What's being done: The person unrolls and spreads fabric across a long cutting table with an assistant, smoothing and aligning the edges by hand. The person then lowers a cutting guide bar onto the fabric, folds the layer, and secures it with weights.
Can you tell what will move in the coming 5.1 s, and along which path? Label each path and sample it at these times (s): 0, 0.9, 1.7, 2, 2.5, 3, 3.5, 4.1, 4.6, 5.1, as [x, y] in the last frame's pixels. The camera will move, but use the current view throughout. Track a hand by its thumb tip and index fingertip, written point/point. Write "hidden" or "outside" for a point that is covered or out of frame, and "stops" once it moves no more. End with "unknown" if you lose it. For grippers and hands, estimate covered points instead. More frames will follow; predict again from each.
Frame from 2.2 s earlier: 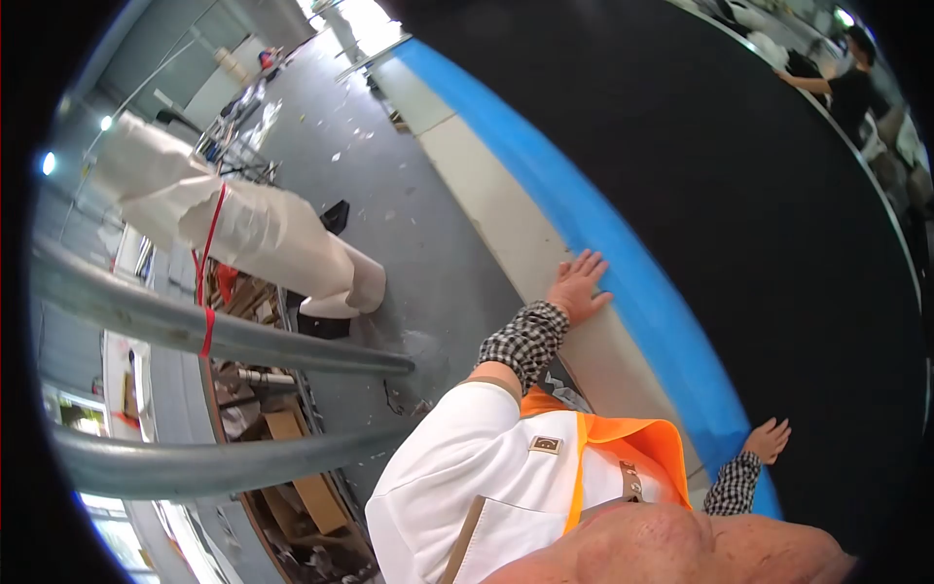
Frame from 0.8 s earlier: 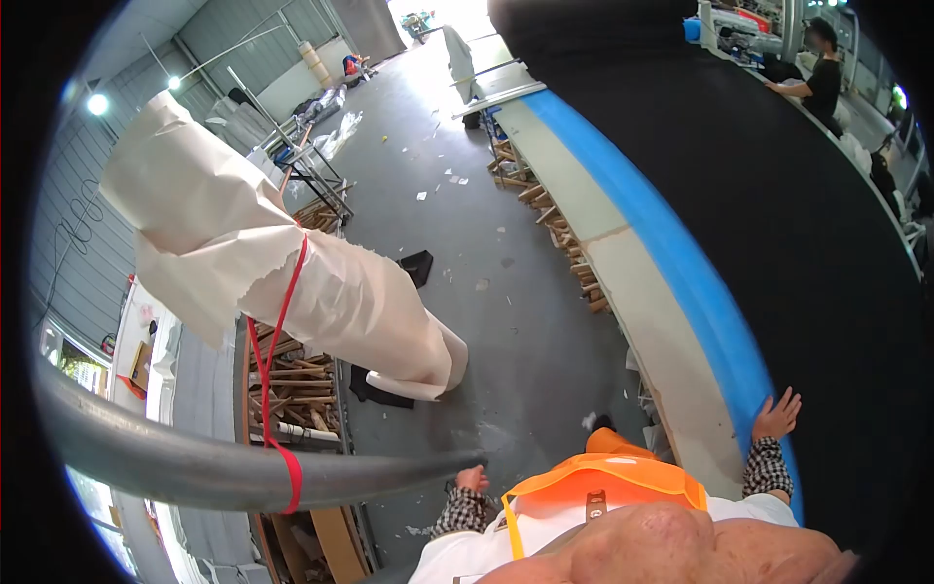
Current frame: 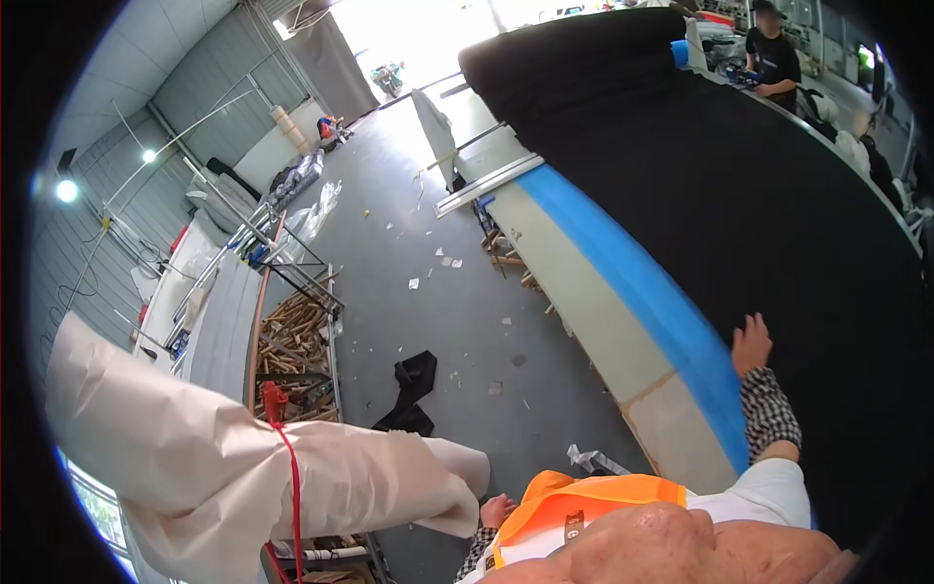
left hand: [506, 495]/[512, 498] [455, 386]/[458, 393] [435, 337]/[443, 347] [437, 320]/[446, 328] [427, 331]/[437, 339] [422, 339]/[433, 346] [420, 342]/[431, 349] [426, 352]/[432, 363] [425, 239]/[431, 245] [445, 208]/[442, 216]
right hand: [740, 332]/[751, 317] [700, 276]/[717, 271] [707, 283]/[723, 277] [706, 282]/[723, 276] [709, 284]/[724, 276] [710, 285]/[726, 277] [709, 284]/[726, 277] [706, 284]/[723, 275] [686, 226]/[700, 221] [567, 156]/[579, 146]

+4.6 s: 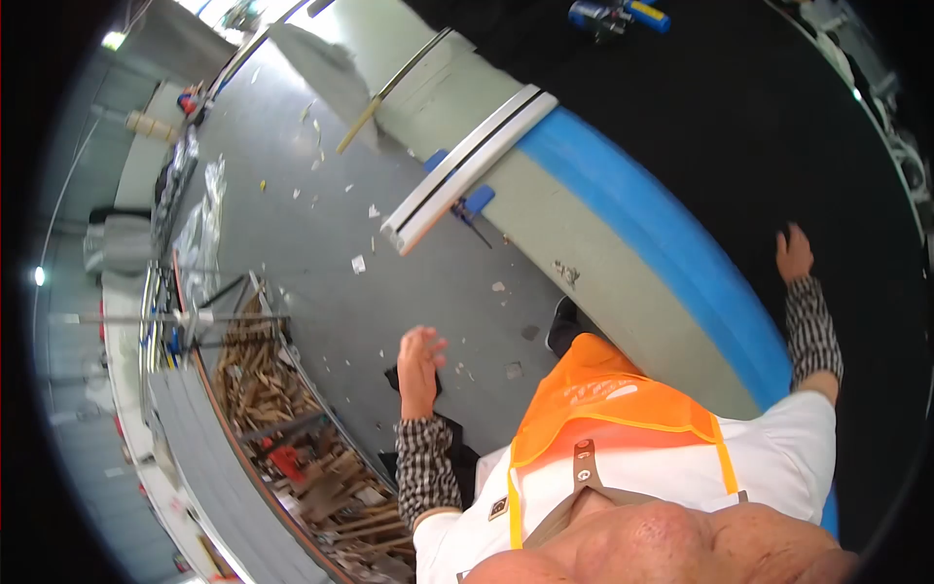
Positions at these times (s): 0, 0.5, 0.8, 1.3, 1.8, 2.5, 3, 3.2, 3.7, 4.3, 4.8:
black fabric sheet: [533, 29] [533, 29] [533, 29] [533, 29] [533, 29] [533, 29] [533, 29] [533, 29] [500, 36] outside outside
aluminium cutting guide bar: [467, 166] [478, 152] [481, 147] [482, 144] [488, 139] [559, 87] [511, 109] [494, 68] stops
left hand: [417, 334]/[425, 329] [402, 225]/[400, 235] [403, 227]/[406, 234] [392, 211]/[407, 221] [391, 213]/[405, 225] [387, 231]/[400, 238] [395, 211]/[384, 211] [448, 117]/[448, 100] [531, 66]/[535, 63] [594, 24]/[597, 18] [760, 69]/[754, 74]
right hand: [781, 234]/[792, 223] [587, 85]/[604, 69] stops

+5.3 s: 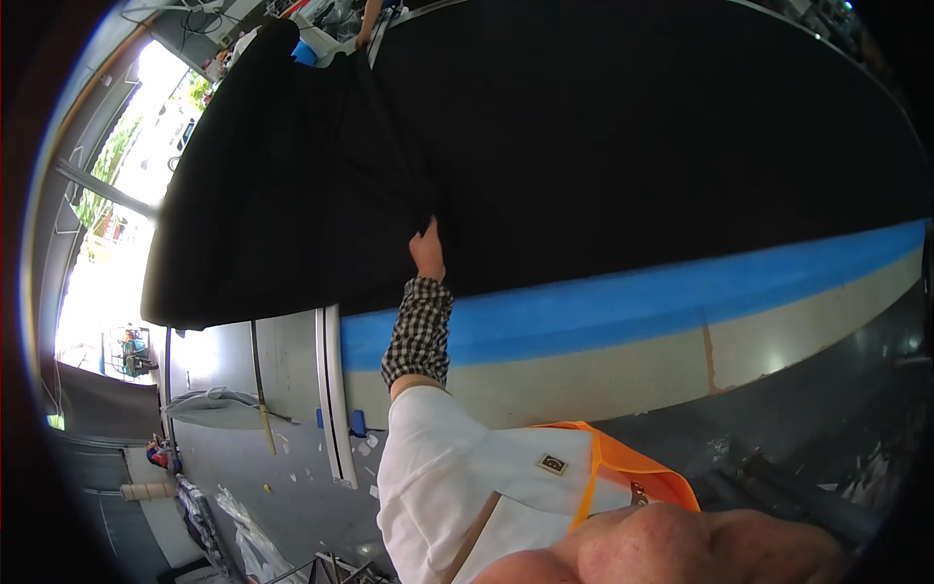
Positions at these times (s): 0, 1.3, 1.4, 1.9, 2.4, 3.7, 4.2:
black fabric sheet: [299, 197] [700, 59] [723, 65] [843, 113] [907, 174] hidden hidden
left hand: [432, 217]/[437, 220] [744, 241]/[715, 267] [766, 224]/[740, 248] [852, 202]/[840, 215] [904, 209]/[897, 216] unknown
right hand: [665, 473]/[662, 474] [872, 398]/[868, 400] [877, 396]/[873, 398] [853, 444]/[852, 441] [921, 356]/[919, 358] unknown

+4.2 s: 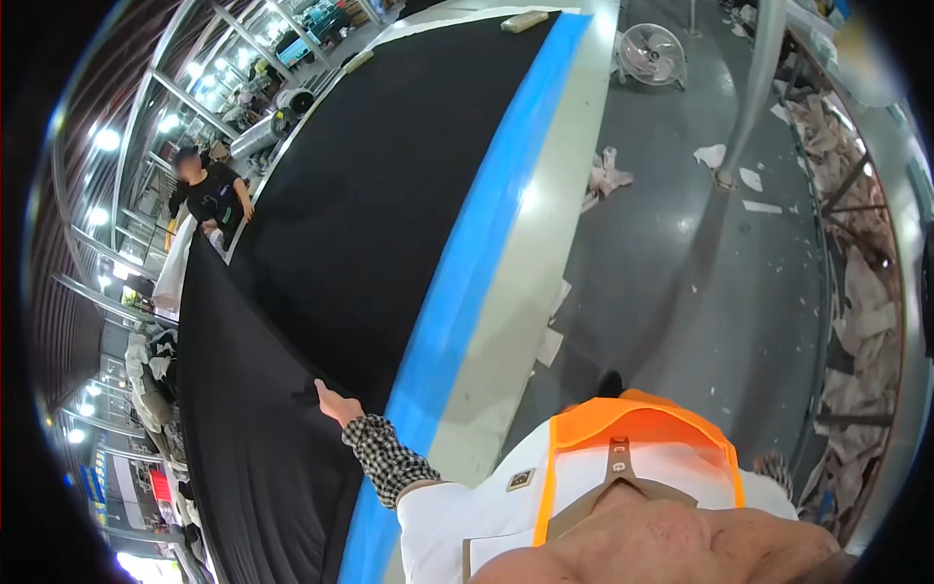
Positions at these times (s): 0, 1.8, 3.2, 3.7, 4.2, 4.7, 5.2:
black fabric sheet: [255, 431] [343, 347] [273, 278] [315, 332] [328, 331] [322, 340] [301, 321]
left hand: [317, 381]/[328, 378] [405, 224]/[418, 243] [376, 225]/[379, 236] [413, 284]/[435, 280] [390, 344]/[409, 324] [392, 344]/[409, 329] [371, 356]/[393, 325]
right hand: [741, 442]/[745, 444] [485, 215]/[444, 200] [388, 179]/[402, 186] [375, 193]/[371, 198] [354, 127]/[346, 127] [364, 120]/[354, 119] [322, 143]/[325, 149]

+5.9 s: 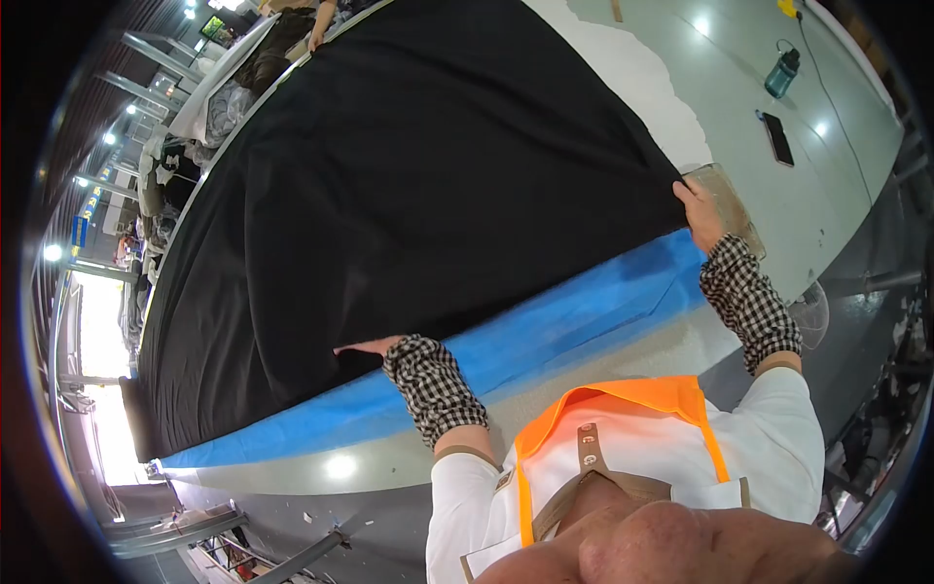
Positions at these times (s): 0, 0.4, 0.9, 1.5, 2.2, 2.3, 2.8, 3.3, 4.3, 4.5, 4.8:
black fabric sheet: [423, 197] [433, 183] [450, 202] [464, 193] [447, 205] [454, 204] [454, 195] [443, 199] [455, 206] [477, 208] [471, 206]
left hand: [336, 334]/[343, 305] [369, 310]/[377, 302] [359, 342]/[371, 332] [365, 342]/[377, 332] [362, 348]/[372, 338] [359, 347]/[364, 337] [352, 355]/[361, 341] [361, 359]/[370, 348] [361, 356]/[370, 357] [361, 351]/[371, 352] [368, 352]/[377, 355]
right hand: [676, 181]/[667, 180] [684, 189]/[685, 192] [680, 195]/[683, 197] [685, 185]/[701, 191] [686, 174]/[691, 177] [685, 174]/[684, 178] [678, 186]/[674, 188] [681, 189]/[679, 192] [684, 185]/[685, 198] [689, 174]/[691, 187] [687, 188]/[691, 202]

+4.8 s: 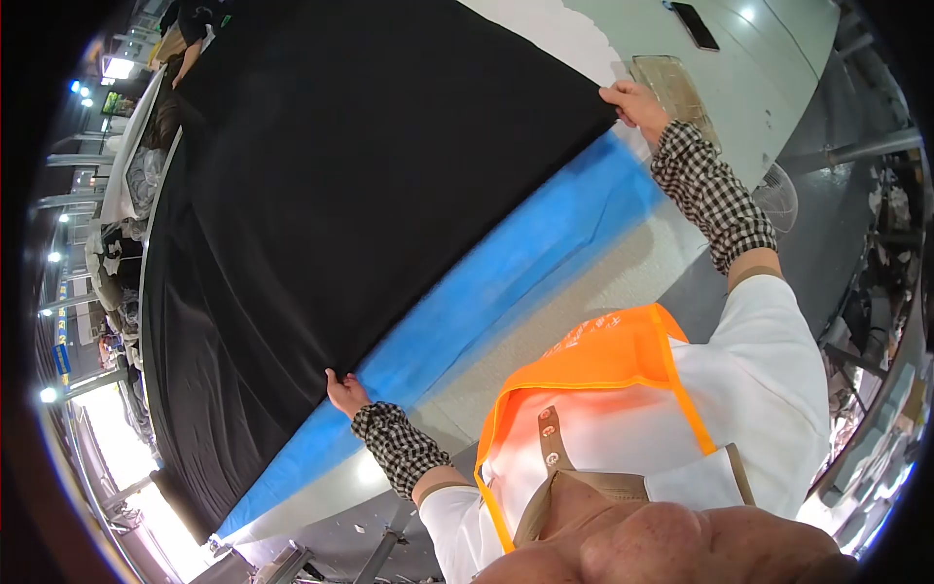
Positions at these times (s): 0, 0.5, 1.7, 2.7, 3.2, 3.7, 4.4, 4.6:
black fabric sheet: [358, 190] [337, 192] [308, 199] [330, 210] [341, 198] [346, 189] [325, 208] [320, 204]
left hand: [324, 370]/[333, 370] [319, 375]/[324, 374] [310, 361]/[292, 379] [319, 375]/[328, 389] [320, 373]/[330, 374] [322, 370]/[333, 374] [328, 376]/[337, 383] [330, 377]/[337, 383]
right hand: [600, 90]/[609, 104] [605, 98]/[615, 110] [601, 85]/[606, 70] [599, 104]/[605, 91] [599, 96]/[604, 87] [575, 78]/[583, 75] [597, 85]/[609, 90] [601, 87]/[612, 91]

